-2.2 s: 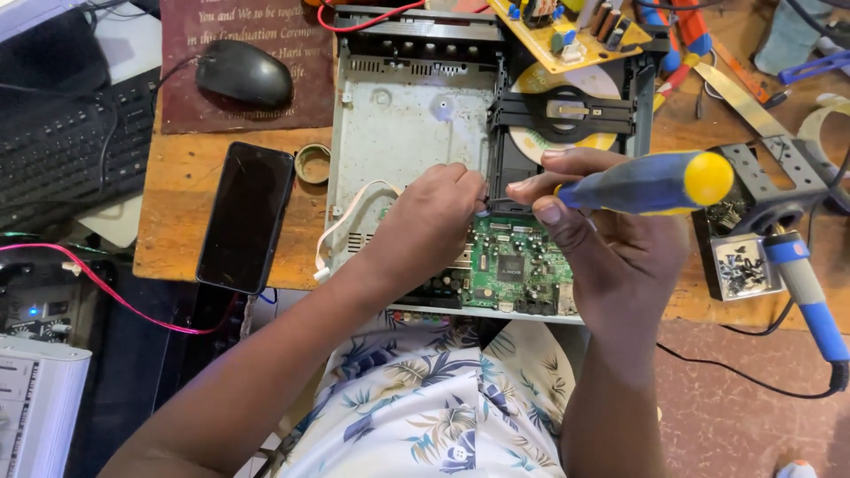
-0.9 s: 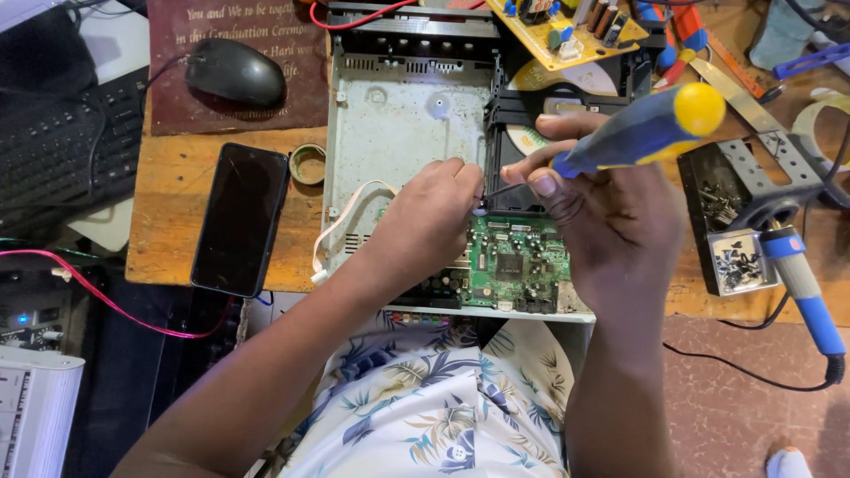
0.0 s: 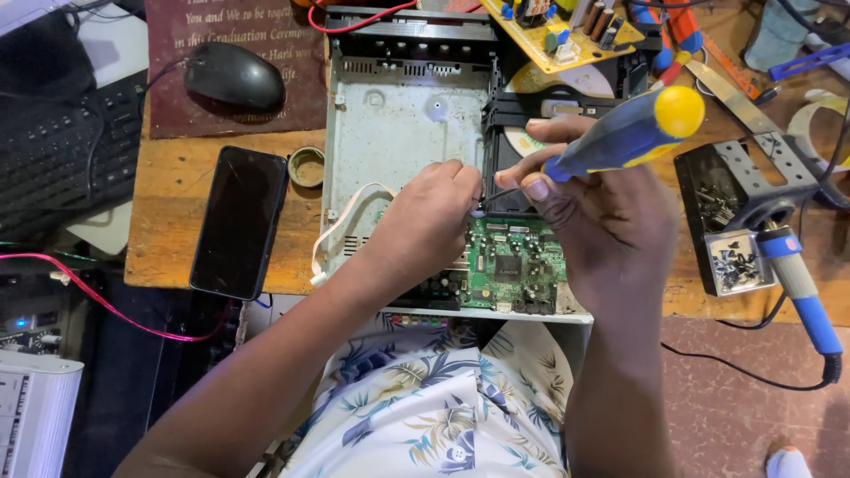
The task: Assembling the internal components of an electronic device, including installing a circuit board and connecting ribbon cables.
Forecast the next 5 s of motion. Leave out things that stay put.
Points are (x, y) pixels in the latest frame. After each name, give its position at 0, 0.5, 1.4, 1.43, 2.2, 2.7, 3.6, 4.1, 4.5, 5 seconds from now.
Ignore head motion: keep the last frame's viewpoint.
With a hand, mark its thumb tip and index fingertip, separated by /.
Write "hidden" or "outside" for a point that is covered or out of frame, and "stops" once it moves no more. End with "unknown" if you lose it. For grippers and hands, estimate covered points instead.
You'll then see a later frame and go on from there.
blue and yellow screwdriver: (584, 153) (584, 145) (550, 168) (550, 164) (563, 161) (543, 169) (601, 181) (575, 186) outside (673, 273)
left hand: (441, 212)/(464, 211) (450, 208)/(465, 207) (516, 203)/(522, 225) (518, 202)/(521, 221) (519, 200)/(511, 201) (512, 207)/(499, 212) (479, 210)/(458, 225) (496, 222)/(502, 206) (487, 226)/(482, 208) (482, 216)/(471, 221)
right hand: (534, 182)/(541, 161) (518, 175)/(521, 137) (511, 177)/(523, 171) (518, 178)/(522, 173) (519, 188)/(513, 173) (521, 195)/(518, 182) (591, 183)/(545, 124) (527, 186)/(530, 142) outside (658, 251)/(656, 215)

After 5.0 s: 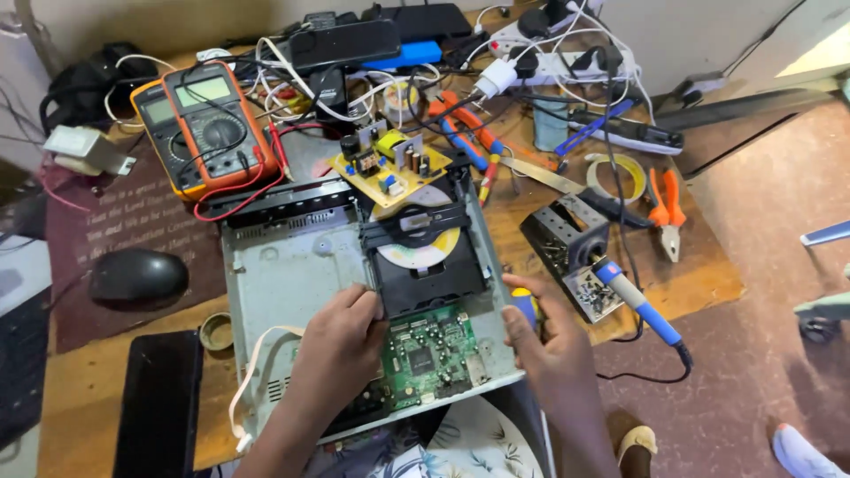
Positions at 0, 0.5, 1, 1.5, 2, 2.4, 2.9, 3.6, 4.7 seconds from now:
blue and yellow screwdriver: (527, 321) (437, 340) (436, 339) (464, 337) (452, 342) (450, 341) (441, 390) (475, 349) (465, 353)
yellow circuit board: (389, 167) (389, 167) (371, 165) (224, 299) (273, 320) (260, 344) (260, 344) (283, 332) (281, 296)
white ribbon cable: (251, 366) (251, 366) (251, 366) (251, 366) (247, 391) (244, 414) (410, 347) (456, 309) (443, 306)
left hand: (378, 322)/(368, 330) (374, 326)/(363, 333) (382, 193)/(390, 177) (208, 325)/(194, 319) (271, 375)/(240, 335) (226, 441)/(247, 416) (299, 431)/(303, 392) (315, 350)/(300, 321) (308, 334)/(291, 305)
right hand: (508, 309)/(502, 280) (409, 338)/(407, 301) (407, 344)/(405, 305) (438, 331)/(435, 322) (424, 335)/(421, 327) (425, 335)/(421, 323) (396, 405)/(401, 386) (439, 344)/(461, 355) (444, 354)/(432, 340)

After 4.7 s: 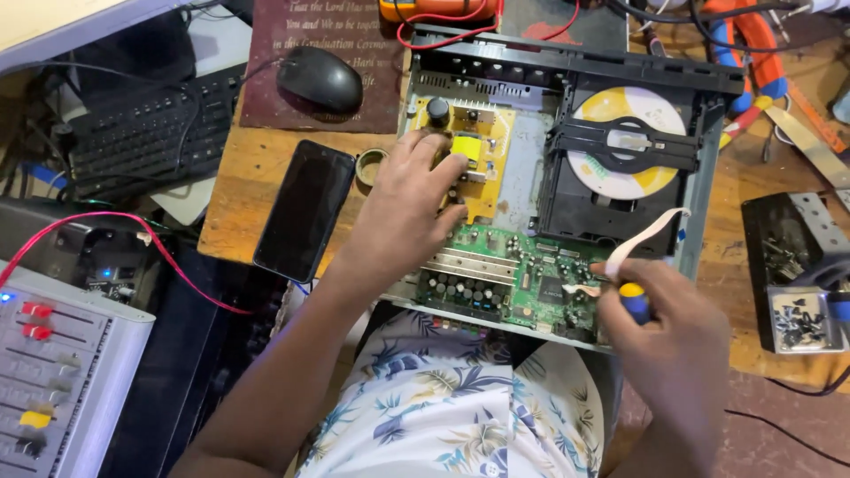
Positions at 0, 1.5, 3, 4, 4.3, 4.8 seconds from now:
blue and yellow screwdriver: (634, 308) (638, 310) hidden (570, 305) stops
white ribbon cable: (627, 248) (647, 256) stops
left hand: (465, 210)/(464, 173) (460, 224)/(462, 182) (422, 248)/(446, 231) (465, 198)/(473, 154) (464, 215)/(474, 173) (468, 216)/(470, 184)
right hand: (608, 297)/(598, 277) (591, 277)/(588, 278) (514, 256)/(472, 222) (539, 274)/(518, 262) stops

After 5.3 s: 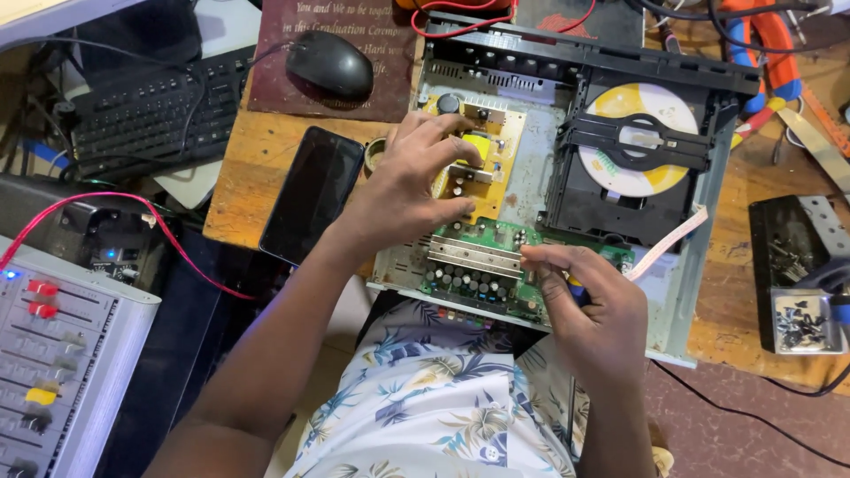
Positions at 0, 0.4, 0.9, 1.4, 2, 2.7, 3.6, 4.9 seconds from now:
blue and yellow screwdriver: (576, 300) (574, 297) hidden hidden hidden hidden hidden (579, 327)
left hand: (474, 206)/(472, 175) (471, 209)/(473, 177) (462, 215)/(477, 178) (424, 204)/(487, 163) (422, 204)/(476, 162) (426, 206)/(473, 164) (447, 217)/(475, 175) (450, 173)/(460, 180)
right hand: (543, 265)/(524, 253) (540, 265)/(524, 253) (471, 227)/(470, 210) (493, 225)/(468, 217) (484, 222)/(467, 214) (476, 215)/(468, 201) (475, 222)/(471, 217) (543, 235)/(508, 194)

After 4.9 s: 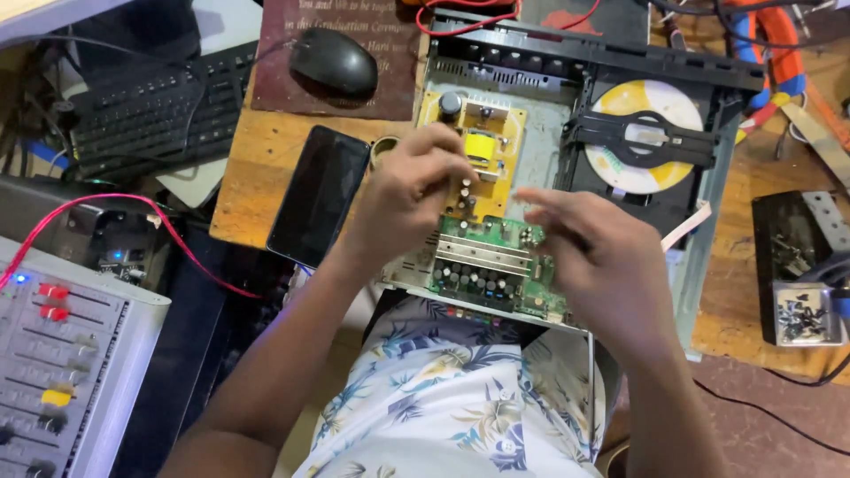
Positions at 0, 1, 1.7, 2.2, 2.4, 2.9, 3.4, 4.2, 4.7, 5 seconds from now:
blue and yellow screwdriver: (588, 325) (572, 332) (567, 337) (578, 345) (576, 344) (595, 343) (696, 245) (681, 247) stops
yellow circuit board: (469, 154) (480, 120) (473, 151) (469, 148) (469, 148) (469, 148) (470, 148) (469, 165) (469, 156) (474, 150)
left hand: (459, 175)/(468, 182) (464, 148)/(478, 139) (489, 168)/(505, 148) (462, 221)/(465, 224) (470, 219)/(463, 220) (469, 214)/(466, 220) (487, 195)/(491, 157) (476, 218)/(486, 171) (453, 205)/(474, 161) (464, 203)/(475, 157)
right hand: (551, 235)/(517, 196) (534, 238)/(513, 232) (523, 236)/(507, 219) (547, 253)/(533, 238) (548, 255)/(531, 239) (587, 238)/(568, 230) (702, 188)/(752, 127) (502, 228)/(513, 174) (508, 197)/(499, 172) (498, 192)/(499, 169)

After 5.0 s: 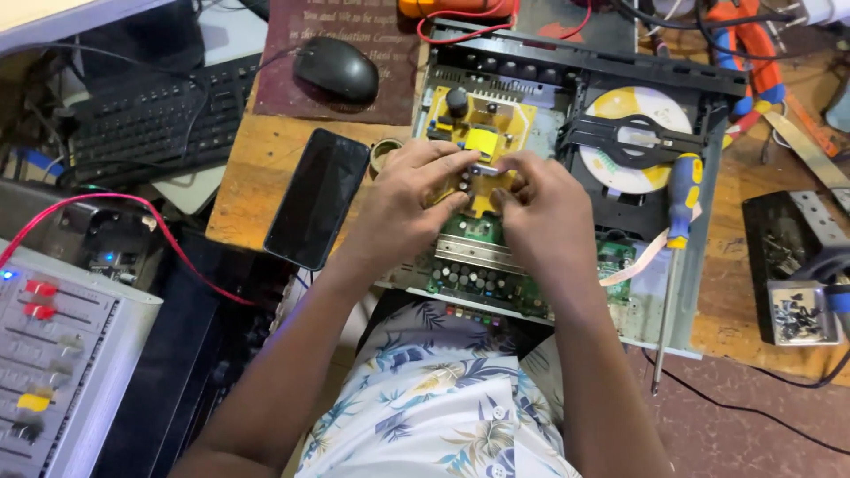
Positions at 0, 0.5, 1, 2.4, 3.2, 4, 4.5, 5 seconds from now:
left hand: (465, 202)/(477, 156) (471, 189)/(482, 161) (471, 189)/(482, 160) (460, 217)/(489, 163) (456, 212)/(485, 175) (474, 179)/(480, 138) (478, 166)/(487, 142) (430, 189)/(421, 140)
right hand: (498, 193)/(500, 171) (495, 202)/(497, 173) (489, 209)/(493, 166) (493, 212)/(499, 162) (490, 210)/(491, 182) (576, 298)/(556, 283) (574, 282)/(553, 256) (703, 291)/(711, 269)

